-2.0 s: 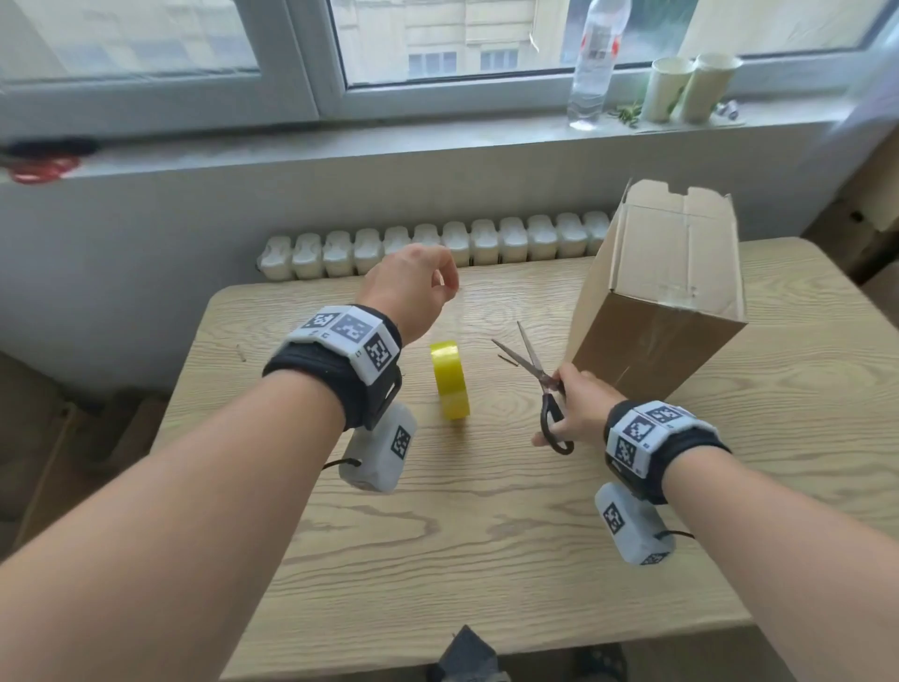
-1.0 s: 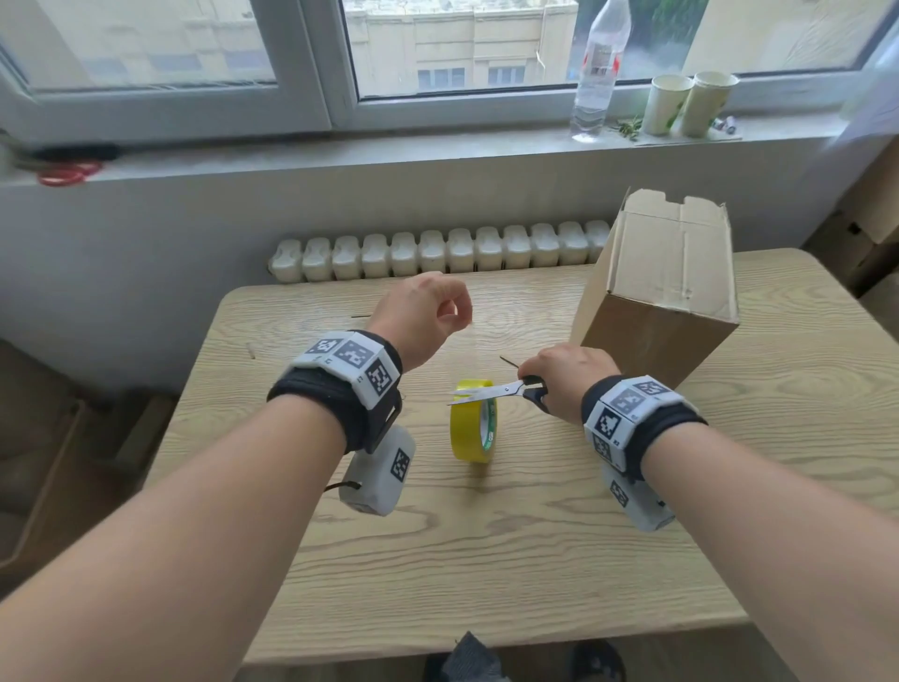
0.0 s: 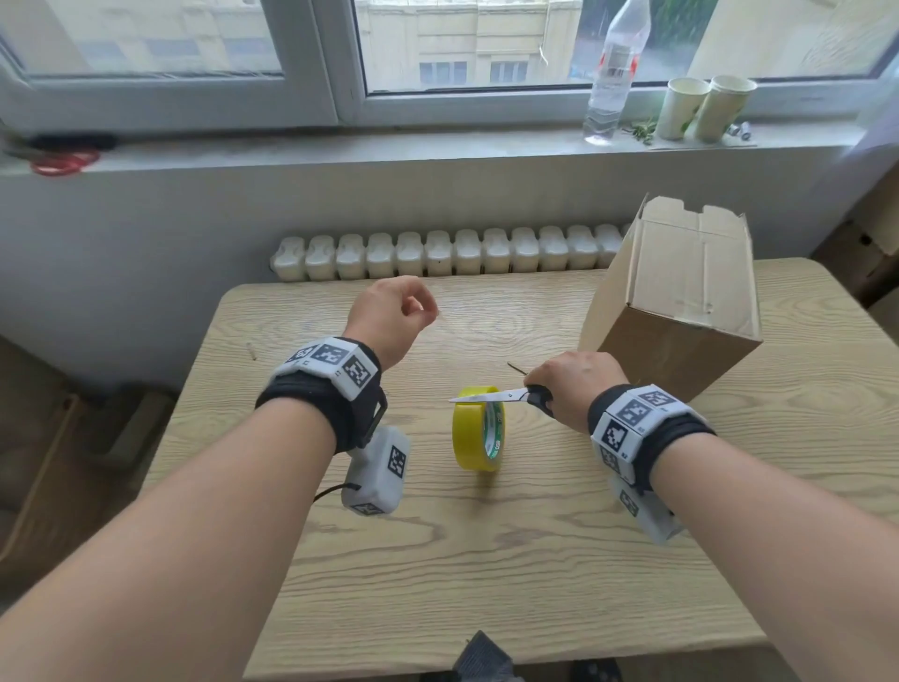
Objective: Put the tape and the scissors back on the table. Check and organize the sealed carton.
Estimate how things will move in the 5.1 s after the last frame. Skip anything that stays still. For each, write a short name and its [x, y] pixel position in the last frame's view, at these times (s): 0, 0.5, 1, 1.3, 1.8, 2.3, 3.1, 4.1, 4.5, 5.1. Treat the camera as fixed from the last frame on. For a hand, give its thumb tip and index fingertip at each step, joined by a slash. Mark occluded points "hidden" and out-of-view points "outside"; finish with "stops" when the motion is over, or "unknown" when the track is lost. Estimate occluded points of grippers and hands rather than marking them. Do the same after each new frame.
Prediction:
black-handled scissors: [518, 395] [490, 382] [496, 371] [520, 398] [521, 425] [531, 441] stops
left hand: [435, 307]/[436, 310] [390, 255]/[401, 262] [387, 299]/[389, 302] [403, 306]/[404, 307] [417, 308]/[418, 311] [451, 293]/[450, 297] [585, 284]/[574, 283] [641, 299]/[636, 304] [639, 301]/[633, 304] [641, 292]/[635, 294]
right hand: [533, 384]/[539, 396] [502, 371]/[512, 383] [506, 377]/[514, 369] [530, 403]/[539, 402] [520, 415]/[517, 405] [466, 385]/[467, 378] [684, 335]/[687, 332] [756, 335]/[777, 326] stops

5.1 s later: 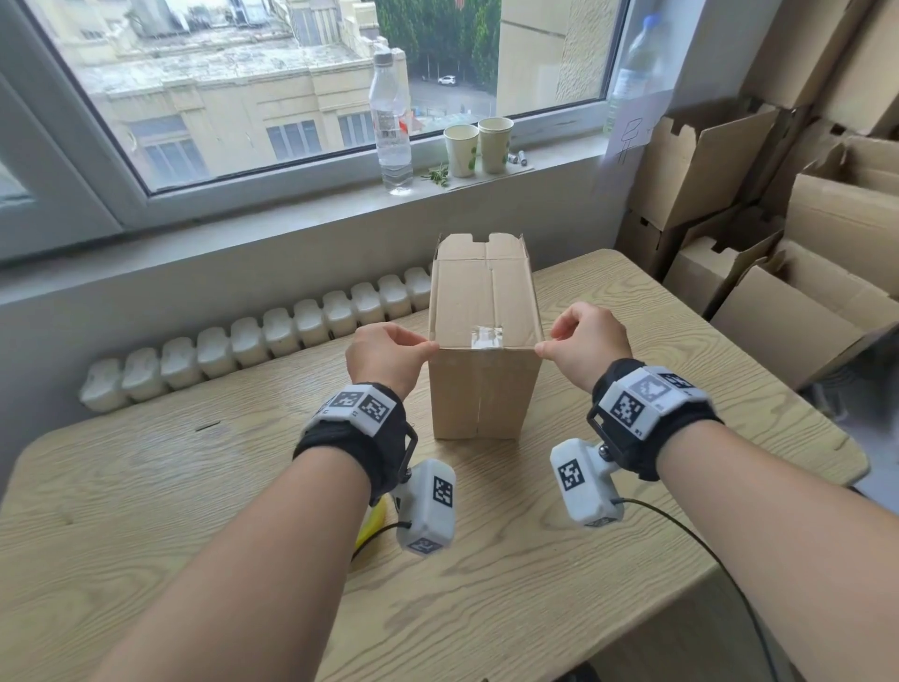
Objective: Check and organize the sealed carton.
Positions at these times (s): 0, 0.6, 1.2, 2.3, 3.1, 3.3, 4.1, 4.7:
tall cardboard carton: [483, 337] [483, 338] [484, 343] [488, 339] [489, 340] [488, 339] [475, 336] [438, 297]
left hand: [438, 338]/[431, 342] [489, 327]/[421, 313] [457, 351]/[434, 329] [483, 368]/[490, 359] [478, 357]/[465, 352] [476, 361]/[467, 356] [445, 381]/[456, 380] [350, 372]/[369, 361]
right hand: [540, 343]/[552, 335] [520, 319]/[548, 318] [543, 327]/[544, 334] [538, 347]/[543, 343] [560, 320]/[552, 328] [568, 318]/[558, 328] [477, 361]/[506, 296] [507, 253]/[513, 274]

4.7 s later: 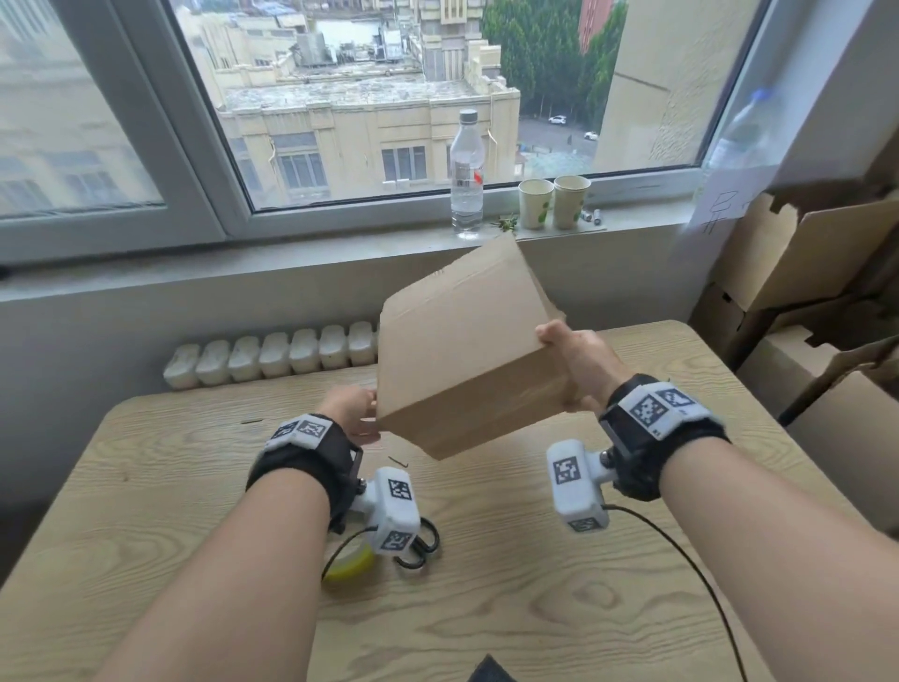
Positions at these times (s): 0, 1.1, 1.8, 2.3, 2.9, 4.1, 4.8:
yellow tape roll: [348, 564] [348, 564] [348, 564] [348, 564] [339, 514] [404, 462] [465, 468]
tall cardboard carton: [471, 349] [515, 390] [521, 379] stops
left hand: [369, 407]/[387, 401] [491, 386]/[488, 393] [352, 427]/[364, 426] [296, 496]/[302, 490] [330, 468]/[339, 491] [396, 422]/[399, 444] [423, 450]/[433, 445]
right hand: [533, 325]/[544, 342] [556, 362]/[544, 385] [446, 389]/[434, 383] [362, 512]/[359, 494] [367, 497]/[371, 484] [406, 433]/[400, 443] [469, 430]/[461, 437]

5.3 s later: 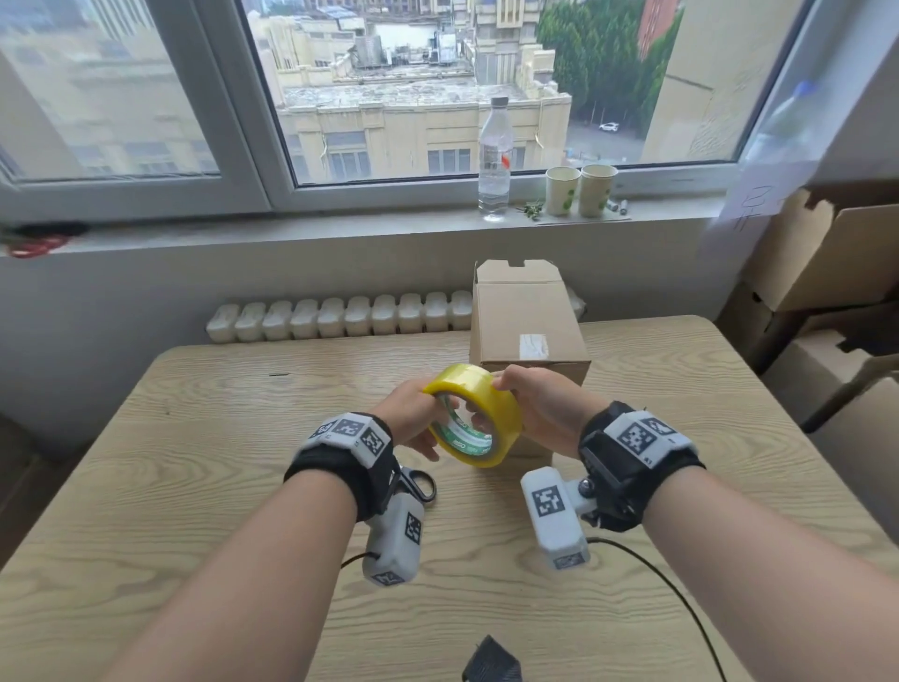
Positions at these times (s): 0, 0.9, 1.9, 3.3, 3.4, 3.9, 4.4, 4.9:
yellow tape roll: [471, 415] [490, 420] [488, 422] [502, 448] [503, 449] [503, 449] [476, 450] [449, 440]
left hand: [441, 419]/[455, 415] [460, 388]/[463, 384] [458, 388]/[467, 373] [456, 396]/[462, 398] [457, 396]/[462, 397] [466, 410]/[466, 417] [439, 401]/[438, 403] [420, 392]/[418, 390]
right hand: [482, 380]/[474, 394] [492, 382]/[486, 396] [501, 399]/[487, 402] [482, 422]/[478, 436] [482, 427]/[477, 438] [494, 419]/[489, 422] [466, 423]/[465, 428] [439, 414]/[441, 422]

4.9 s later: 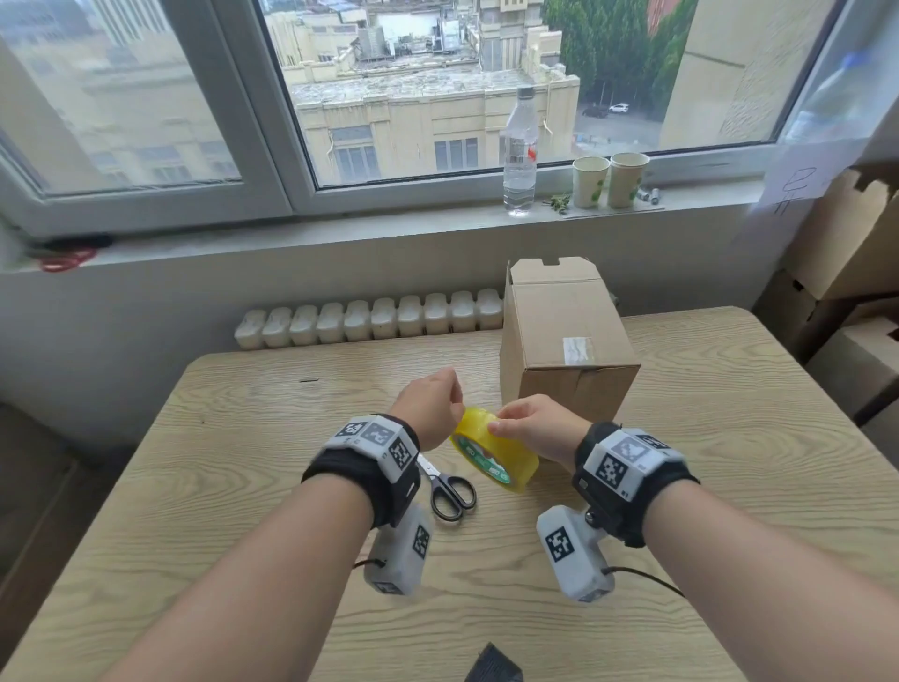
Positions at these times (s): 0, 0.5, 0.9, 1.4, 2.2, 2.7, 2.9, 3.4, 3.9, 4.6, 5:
yellow tape roll: [493, 449] [451, 442] [414, 435] [402, 428] [375, 431] [356, 414] [355, 414] [356, 417] [362, 399] [375, 415] [388, 442]
black-handled scissors: [440, 485] [440, 485] [440, 485] [440, 485] [440, 485] [440, 485] [451, 488] [452, 481] [454, 411] [436, 389] [437, 416]
left hand: [462, 400]/[458, 397] [413, 373]/[420, 382] [379, 332]/[379, 344] [352, 295]/[355, 303] [347, 318]/[348, 328] [356, 322]/[355, 330] [359, 328]/[353, 332] [354, 327]/[351, 333] [354, 314]/[355, 323] [365, 305]/[360, 313] [363, 341]/[360, 348]
right hand: [482, 423]/[483, 429] [433, 406]/[458, 436] [408, 393]/[419, 421] [389, 385]/[406, 413] [375, 403]/[395, 429] [439, 459]/[441, 459] [434, 481]/[443, 473] [438, 475]/[443, 471] [420, 447]/[443, 405] [435, 382]/[423, 373] [437, 408]/[426, 402]

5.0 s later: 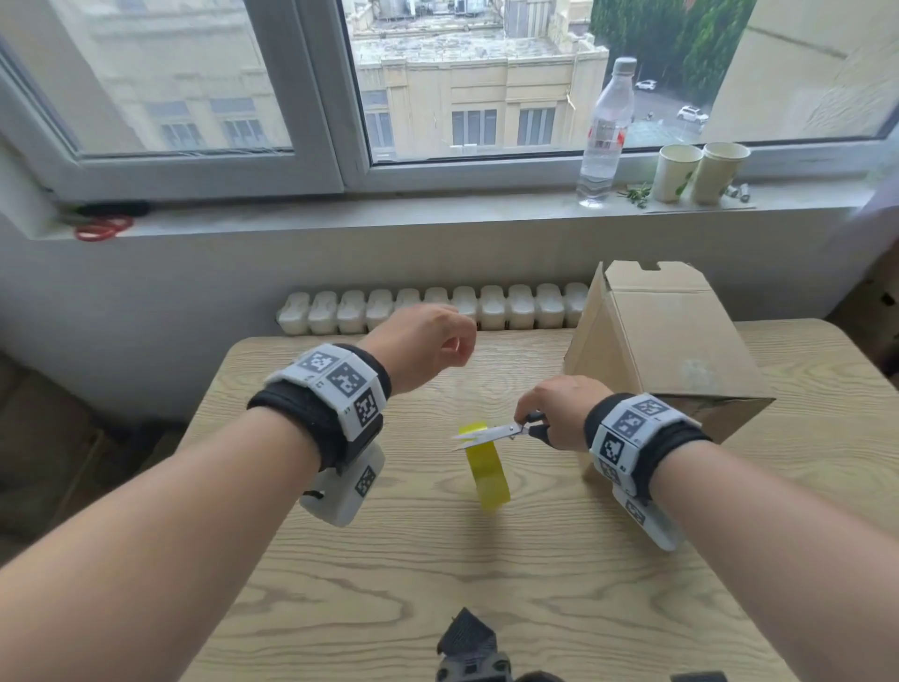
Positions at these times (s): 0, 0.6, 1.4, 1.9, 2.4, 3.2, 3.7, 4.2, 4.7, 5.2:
yellow tape roll: [485, 467] [477, 485] [464, 483] [480, 489] stops
black-handled scissors: [514, 429] [504, 451] [474, 442] [471, 462] [472, 471] stops
tall cardboard carton: [660, 366] [660, 366] [660, 366] [660, 366] [660, 366] [660, 366] [660, 366] [673, 390] [678, 389] [744, 408]
left hand: [461, 352]/[460, 362] [442, 368]/[444, 376] [394, 345]/[393, 351] [377, 370]/[374, 373] [397, 356]/[395, 361] [516, 338]/[511, 341] [509, 344]/[504, 345] [573, 321]/[574, 327] [622, 323]/[624, 332] [666, 308]/[664, 312]
right hand: [529, 427]/[513, 418] [525, 454]/[505, 441] [491, 435]/[500, 440] [484, 458]/[484, 451] [461, 443]/[454, 410] [568, 416]/[571, 400] [603, 394]/[603, 380] [699, 424]/[682, 363] [717, 393]/[674, 341] [702, 395]/[696, 375]

